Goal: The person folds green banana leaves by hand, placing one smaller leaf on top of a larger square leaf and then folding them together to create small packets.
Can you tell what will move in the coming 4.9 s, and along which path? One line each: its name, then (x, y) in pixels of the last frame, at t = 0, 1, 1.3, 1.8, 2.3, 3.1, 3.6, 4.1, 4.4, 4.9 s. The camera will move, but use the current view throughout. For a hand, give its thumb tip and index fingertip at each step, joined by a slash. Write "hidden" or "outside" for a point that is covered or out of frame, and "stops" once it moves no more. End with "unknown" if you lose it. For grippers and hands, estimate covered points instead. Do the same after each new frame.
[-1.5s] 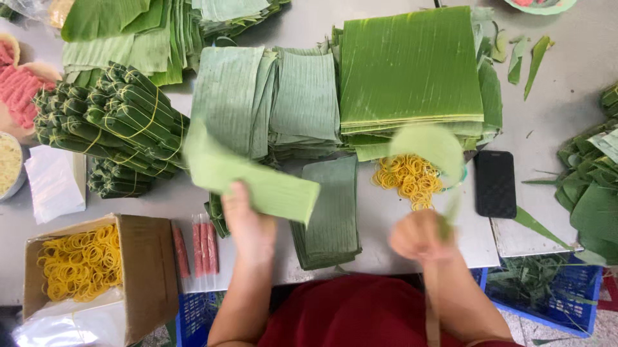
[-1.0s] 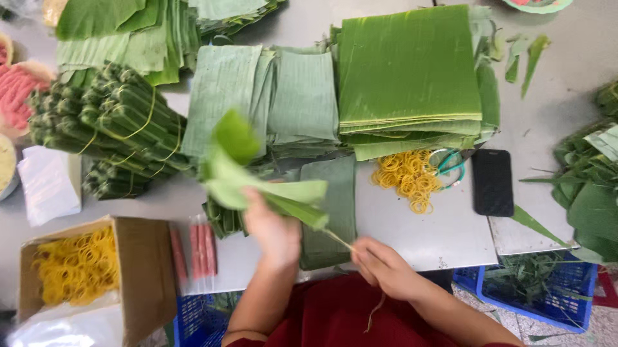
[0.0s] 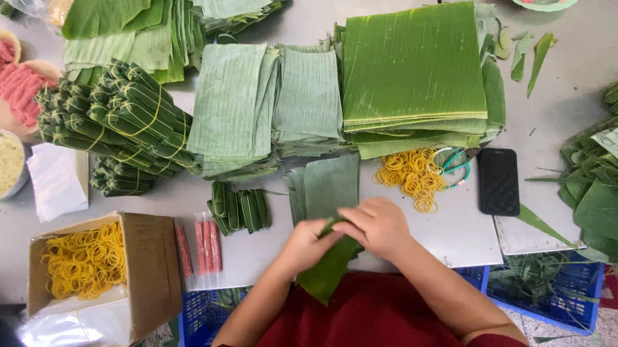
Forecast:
bright green banana leaf strip: (330, 260) (328, 198) (330, 196) (330, 196) (326, 192) (326, 179) (324, 176) (328, 207) (334, 201) hidden
pink sausage stick in plastic: (182, 251) (187, 235) (302, 214) (326, 218) (326, 216) hidden hidden hidden hidden hidden
dark green banana leaf wrapper: (331, 188) (331, 188) (331, 188) (331, 188) (331, 188) (331, 188) (326, 198) (320, 196) (325, 197) (320, 200)
left hand: (341, 234)/(342, 232) (191, 227)/(177, 235) (293, 222)/(292, 211) (312, 216)/(305, 223) (326, 237)/(324, 221) (324, 209)/(324, 198) (322, 244)/(327, 226) (318, 247)/(321, 236) (329, 209)/(326, 204) (331, 211)/(328, 201)
right hand: (338, 228)/(343, 213) (317, 247)/(313, 227) (340, 227)/(337, 193) (346, 222)/(360, 229) (343, 237)/(337, 220) (338, 209)/(334, 196) (334, 194)/(330, 179) (338, 239)/(335, 212) (340, 211)/(345, 202) (338, 214)/(338, 201)

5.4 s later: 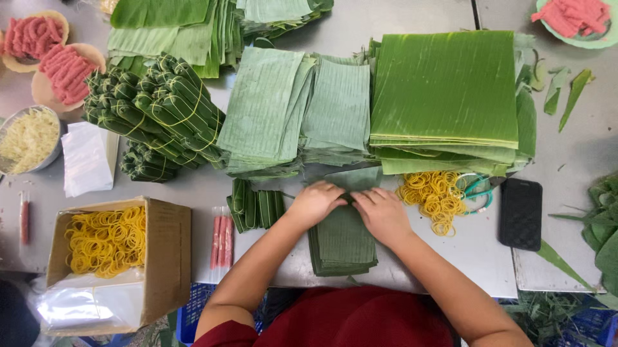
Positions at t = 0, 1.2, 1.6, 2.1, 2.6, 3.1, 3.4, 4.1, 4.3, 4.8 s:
dark green banana leaf wrapper: (348, 197) (369, 228) (356, 239) (368, 245) (380, 251) (386, 258) (383, 252) (357, 221) (365, 249) (353, 228)
yellow rubber band: hidden hidden hidden hidden hidden hidden hidden (368, 223) (381, 221) (369, 223)
left hand: (345, 205)/(342, 192) (364, 255)/(368, 207) (354, 257)/(358, 225) (346, 252)/(381, 257) (369, 278)/(383, 228) (387, 289)/(384, 231) (380, 281)/(380, 224) (347, 245)/(361, 201) (370, 286)/(366, 218) (332, 236)/(357, 211)
right hand: (355, 207)/(354, 192) (365, 260)/(369, 216) (355, 262)/(353, 233) (355, 258)/(355, 247) (386, 237)/(379, 233) (452, 187)/(459, 185) (463, 181)/(470, 181) (372, 229)/(375, 228) (391, 211)/(387, 222) (356, 264)/(359, 254)

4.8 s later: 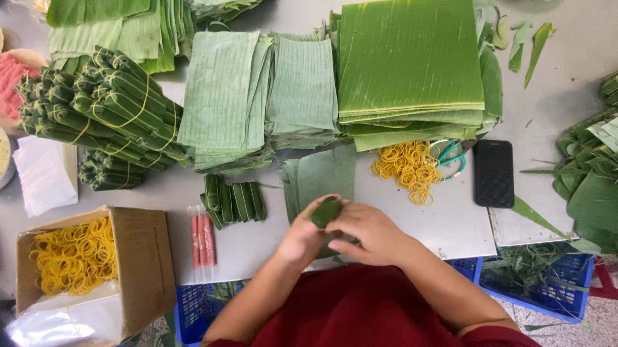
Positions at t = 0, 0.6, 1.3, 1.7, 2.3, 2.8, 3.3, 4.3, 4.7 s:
pink sausage stick in plastic: (195, 241) (195, 241) (195, 241) (195, 241) (195, 241) (195, 241) (195, 241) (195, 241) (181, 232)
dark green banana leaf wrapper: (326, 212) (331, 209) (251, 213) (257, 202) stops
large square banana leaf: (410, 55) (410, 55) (410, 55) (435, 57) (419, 74) (450, 59) (427, 68) stops
bright green banana leaf strip: hidden hidden hidden hidden hidden hidden (354, 166) (346, 171) (326, 191)
yellow rubber band: (343, 205) (329, 209) hidden hidden hidden hidden hidden hidden hidden
left hand: (305, 223)/(330, 194) (347, 235)/(315, 182) (263, 243)/(242, 192) (241, 224)/(242, 194) (341, 110)/(354, 108) (332, 111)/(332, 94) (338, 181)/(346, 181) (193, 231)/(183, 226) (190, 232)/(172, 225)
right hand: (333, 248)/(335, 237) (345, 227)/(331, 214) (358, 129)/(362, 121) (384, 107)/(391, 103) (405, 136)/(405, 131) (469, 124)/(456, 107) (366, 150)/(357, 149) (354, 210)/(347, 199) (317, 238)/(311, 218)

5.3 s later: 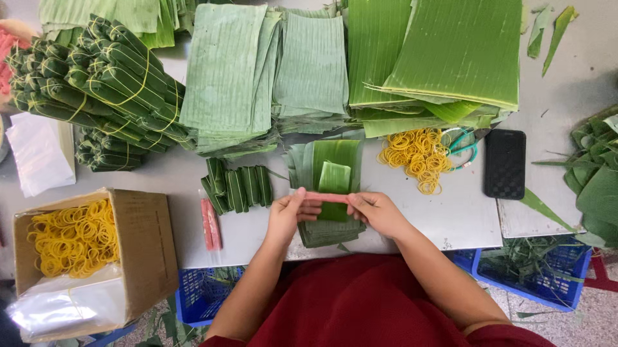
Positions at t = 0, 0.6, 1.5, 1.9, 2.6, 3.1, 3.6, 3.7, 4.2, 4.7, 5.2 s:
dark green banana leaf wrapper: (331, 193) (331, 193) (334, 201) (329, 186) (334, 182) (334, 177) (332, 163) (331, 157) (330, 153) (333, 181) (353, 206)
left hand: (301, 190)/(314, 197) (324, 222)/(325, 205) (329, 238)/(328, 222) (328, 225)/(330, 216) (334, 189)/(334, 180) (331, 186)/(328, 178) (329, 172)/(330, 159) (328, 172)/(330, 155) (328, 167)/(324, 143) (344, 193)/(335, 185) (341, 237)/(343, 178)
right hand: (351, 198)/(350, 214) (341, 223)/(337, 205) (342, 198)/(336, 181) (340, 210)/(335, 191) (338, 204)/(338, 186) (341, 189)/(340, 178) (338, 178)/(337, 165) (338, 177)/(335, 162) (338, 166)/(335, 145) (346, 201)/(350, 168) (354, 231)/(351, 190)

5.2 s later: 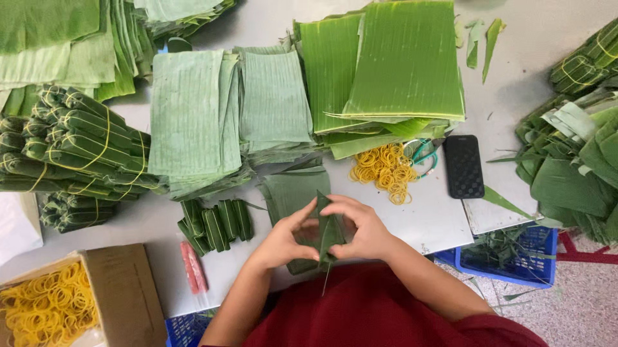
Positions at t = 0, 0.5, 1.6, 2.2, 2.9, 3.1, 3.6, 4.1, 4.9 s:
large square banana leaf: (406, 60) (406, 60) (406, 60) (406, 60) (406, 60) (406, 60) (406, 60) (406, 60) (418, 50)
dark green banana leaf wrapper: (327, 229) (327, 219) (338, 231) (323, 220) (305, 194) (315, 207) (308, 217) (321, 221) (197, 217)
yellow rubber band: hidden hidden hidden hidden (320, 222) (313, 208) (311, 217) (319, 221) hidden
left hand: (321, 257)/(316, 198) (322, 218)/(332, 197) (337, 254)/(327, 199) (332, 243)/(312, 192) (326, 227)/(299, 170) (315, 236)/(318, 179) (332, 221)/(294, 192) (335, 248)/(321, 186) (210, 248)/(207, 217)
right hand: (332, 250)/(325, 211) (327, 224)/(320, 209) (335, 205)/(335, 210) (351, 161)/(356, 160) (332, 233)/(332, 234) (323, 235)/(328, 235) (338, 200)/(325, 178) (333, 213)/(320, 202) (414, 99)/(415, 99)

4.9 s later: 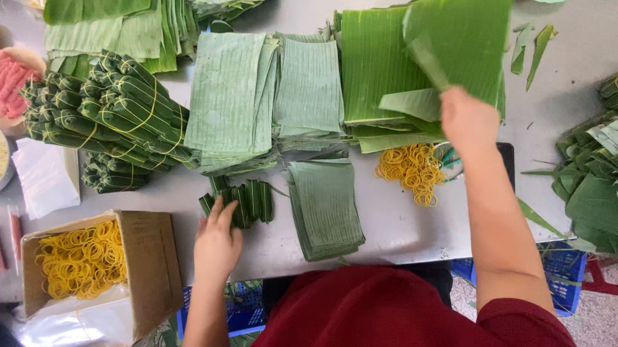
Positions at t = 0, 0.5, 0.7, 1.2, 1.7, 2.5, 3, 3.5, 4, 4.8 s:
pink sausage stick in plastic: (211, 244) (211, 244) (211, 244) (211, 244) (211, 244) (211, 244) (201, 233) (323, 207) (330, 212) hidden
large square banana leaf: (459, 48) (360, 117) (363, 110) (456, 77) (422, 77) stops
dark green banana leaf wrapper: (224, 198) (225, 212) stops
bright green banana leaf strip: hidden hidden hidden (159, 181) (342, 230) (318, 227) (327, 196) (334, 190) (331, 194) (330, 185)
left hand: (233, 229)/(232, 200) (322, 153)/(338, 142) (330, 164)/(333, 151) (180, 167)/(185, 159) (320, 201)/(338, 200) (285, 247)/(280, 238) (203, 241)/(190, 240) (300, 206)/(309, 201) (319, 212)/(312, 212) (326, 201)/(323, 192)
right hand: (447, 100)/(448, 100) (403, 175)/(409, 156) (403, 183)/(406, 164) (456, 118)/(444, 127) (344, 225)/(333, 212) (335, 224)/(327, 214) (323, 237)/(316, 215) (342, 213)/(343, 219) (342, 215)/(346, 210) (337, 205)/(335, 194)

